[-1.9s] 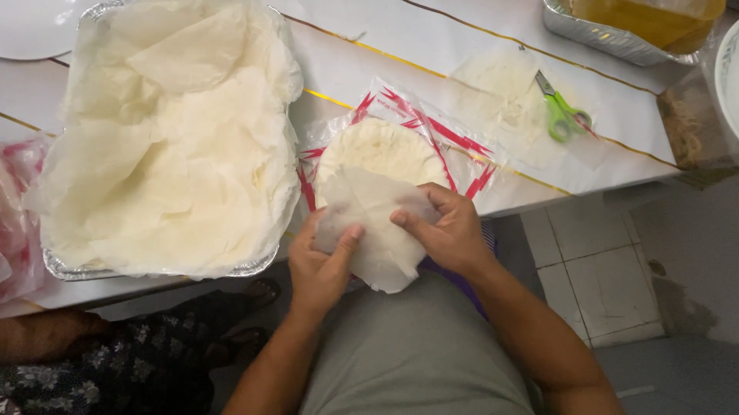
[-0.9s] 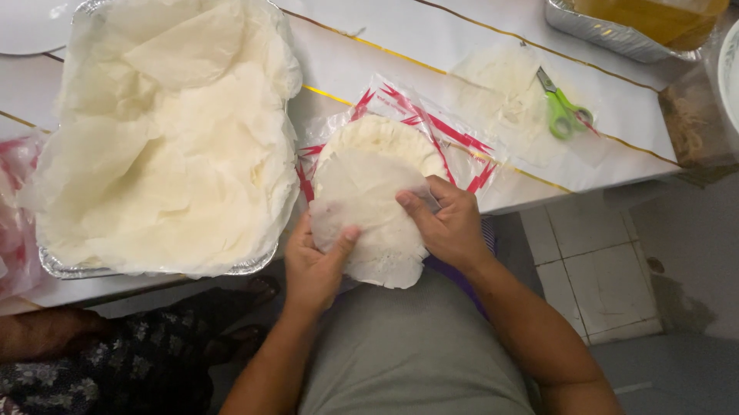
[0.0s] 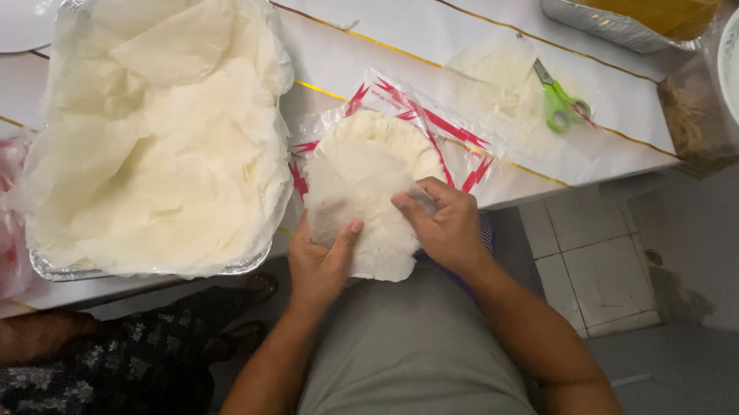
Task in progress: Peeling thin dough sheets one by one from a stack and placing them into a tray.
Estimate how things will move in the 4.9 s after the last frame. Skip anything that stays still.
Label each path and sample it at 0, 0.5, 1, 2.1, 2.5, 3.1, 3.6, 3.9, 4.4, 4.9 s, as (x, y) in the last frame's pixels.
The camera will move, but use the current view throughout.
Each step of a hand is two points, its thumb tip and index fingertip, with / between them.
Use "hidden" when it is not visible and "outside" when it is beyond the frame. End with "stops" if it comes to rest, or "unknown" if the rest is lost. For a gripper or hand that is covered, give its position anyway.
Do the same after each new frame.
thin translucent dough sheet: (358, 207) (356, 204) (367, 213) (357, 213) (358, 214) (359, 207) (366, 216) (376, 220) (373, 221) (370, 214)
left hand: (359, 216)/(340, 213) (362, 221)/(341, 202) (387, 241)/(355, 207) (364, 241)/(339, 219) (343, 203)/(337, 205) (333, 195)/(329, 189) (342, 198)/(338, 195) (364, 207)/(363, 202) (361, 186)/(357, 189) (334, 175)/(336, 191)
right hand: (397, 194)/(403, 203) (399, 192)/(404, 203) (388, 212)/(397, 188) (384, 214)/(389, 202) (381, 190)/(393, 191) (399, 173)/(405, 189) (390, 219)/(399, 220) (397, 198)/(401, 173) (388, 196)/(385, 192) (403, 165)/(403, 176)

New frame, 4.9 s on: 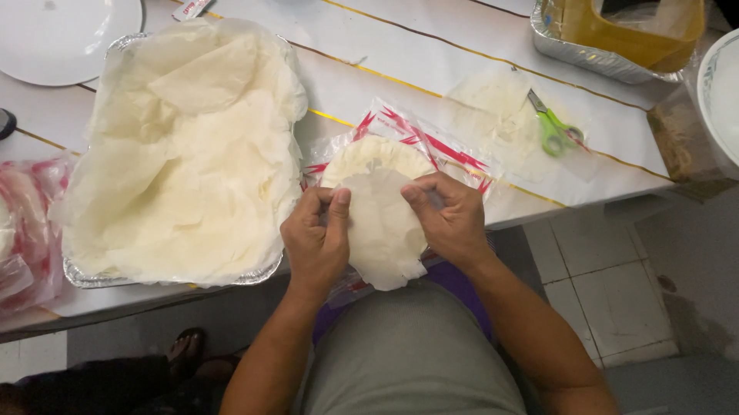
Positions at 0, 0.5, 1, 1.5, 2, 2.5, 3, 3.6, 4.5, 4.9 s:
thin speckled dough sheet: (398, 235) (404, 243) (401, 247) (399, 237) (404, 239) (405, 252) (401, 248) (402, 237) (406, 227) (409, 229)
left hand: (341, 192)/(343, 207) (356, 194)/(351, 192) (361, 194)/(364, 203) (340, 188)/(349, 200) (352, 196)/(346, 192) (368, 197)/(367, 204) (344, 190)/(349, 206) (335, 188)/(340, 204) (325, 185)/(331, 202) (338, 184)/(341, 192)
right hand: (404, 183)/(404, 194) (397, 202)/(396, 205) (387, 195)/(393, 194) (402, 184)/(402, 195) (396, 192)/(399, 201) (380, 203)/(390, 184) (387, 187)/(394, 201) (398, 180)/(406, 198) (419, 174)/(423, 191) (419, 189)/(418, 199)

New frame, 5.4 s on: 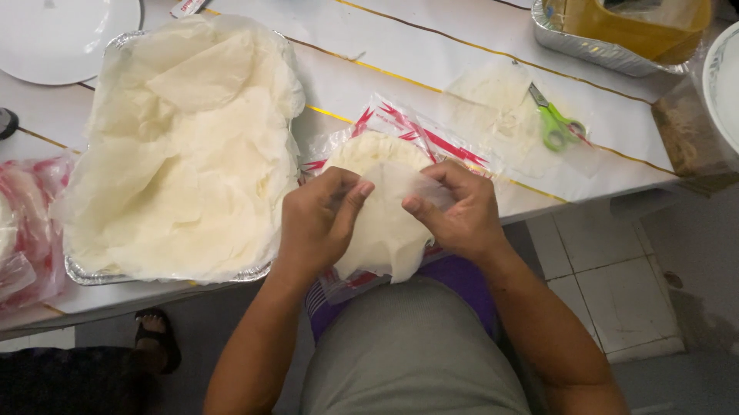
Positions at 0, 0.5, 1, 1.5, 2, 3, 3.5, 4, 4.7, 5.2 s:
thin speckled dough sheet: (406, 234) (405, 231) (407, 223) (410, 221) (413, 232) (412, 230) (411, 224) (415, 220) (420, 222) (423, 232)
left hand: (369, 183)/(364, 188) (344, 180)/(347, 193) (333, 185)/(336, 197) (329, 181)/(331, 195) (367, 203)/(366, 209) (351, 179)/(347, 195) (338, 175)/(336, 191) (338, 175)/(336, 191) (333, 183)/(332, 196) (355, 206)/(338, 192)
right hand: (400, 195)/(415, 187) (403, 188)/(412, 199) (414, 187)/(420, 199) (428, 186)/(431, 198) (396, 208)/(405, 193) (402, 184)/(406, 196) (412, 176)/(416, 191) (424, 172)/(428, 188) (439, 176)/(443, 198) (421, 189)/(425, 201)

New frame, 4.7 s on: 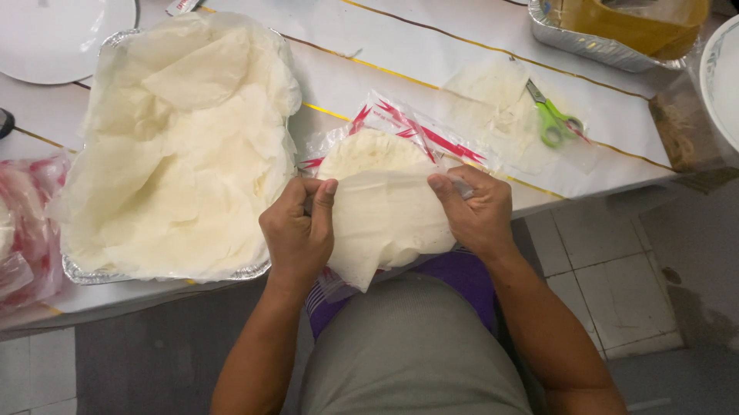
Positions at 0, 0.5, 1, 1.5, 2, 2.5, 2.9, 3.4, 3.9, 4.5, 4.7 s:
thin speckled dough sheet: (417, 219) (420, 228) (424, 233) (427, 232) (425, 223) (415, 220) (413, 226) (424, 220) stops
left hand: (329, 180)/(329, 194) (352, 203)/(335, 189) (368, 210)/(352, 193) (372, 241)/(358, 227) (357, 212)/(348, 211) (347, 197)/(341, 197) (337, 204)/(331, 207) (332, 205)/(325, 207) (326, 207)/(320, 210) (320, 205)/(314, 209) (318, 206)/(312, 209)
right hand: (436, 173)/(441, 195) (418, 186)/(422, 197) (418, 196)/(424, 213) (433, 189)/(442, 206) (429, 209)/(437, 197) (430, 224)/(429, 209) (441, 202)/(443, 216) (463, 196)/(462, 216) (465, 192)/(464, 212) stops

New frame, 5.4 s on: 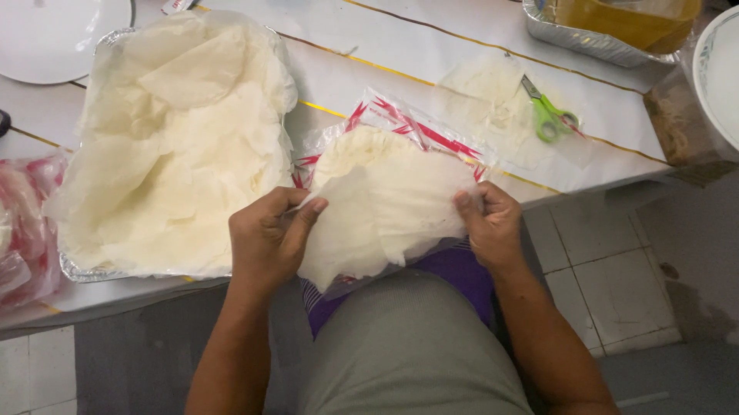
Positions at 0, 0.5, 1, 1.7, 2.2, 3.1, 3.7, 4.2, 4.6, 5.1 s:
thin translucent dough sheet: (349, 226) (351, 250) (349, 251) (350, 237) (355, 238) (351, 229) (360, 238) (349, 231) (345, 229) (342, 224)
thin speckled dough sheet: (425, 207) (430, 233) (423, 241) (422, 237) (431, 234) (433, 228) (420, 238) (430, 243) (431, 238) (432, 235)
left hand: (317, 198)/(314, 202) (353, 217)/(353, 218) (343, 209)/(342, 207) (352, 208)/(340, 186) (361, 191)/(356, 192) (338, 182)/(334, 192) (364, 193)/(358, 195) (336, 184)/(332, 194) (315, 182)/(316, 193) (306, 175)/(309, 189)
right hand: (465, 193)/(466, 204) (444, 218)/(432, 191) (406, 236)/(408, 221) (394, 219)/(392, 218) (412, 208)/(411, 204) (419, 202)/(421, 199) (392, 216)/(397, 214) (404, 210)/(412, 220) (417, 206)/(424, 217) (427, 204)/(432, 216)

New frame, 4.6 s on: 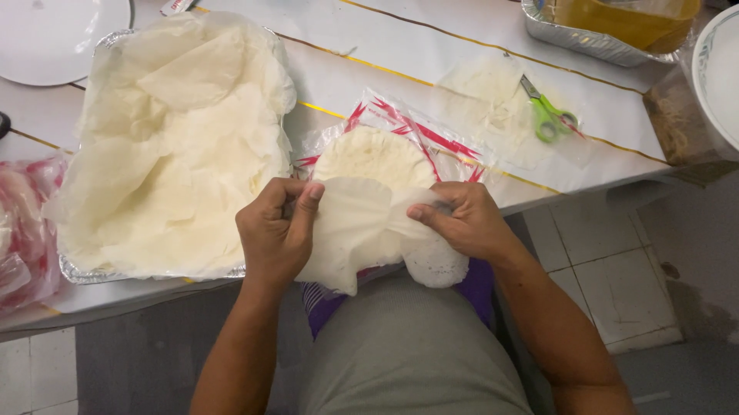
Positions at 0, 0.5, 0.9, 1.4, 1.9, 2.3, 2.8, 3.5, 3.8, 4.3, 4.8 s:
thin translucent dough sheet: (344, 231) (341, 226) (338, 222) (323, 216) (298, 213) (348, 218) (296, 173) (94, 104) (151, 88) (168, 49) (203, 84)
left hand: (313, 184)/(314, 195) (305, 177)/(307, 191) (294, 175)/(298, 190) (262, 175)/(270, 189) (248, 175)/(254, 189) (371, 243)/(363, 245) (229, 99)/(227, 121) outside/(58, 15) (177, 102)/(174, 120) (100, 10)/(97, 41) (137, 33)/(135, 49)
right hand: (416, 207)/(423, 219) (425, 205)/(431, 217) (432, 202)/(439, 216) (440, 200)/(439, 212) (448, 200)/(450, 213) (439, 198)/(447, 214) (443, 201)/(448, 216) (435, 196)/(437, 210) (435, 196)/(439, 211) (433, 196)/(439, 213) (443, 205)/(439, 207)

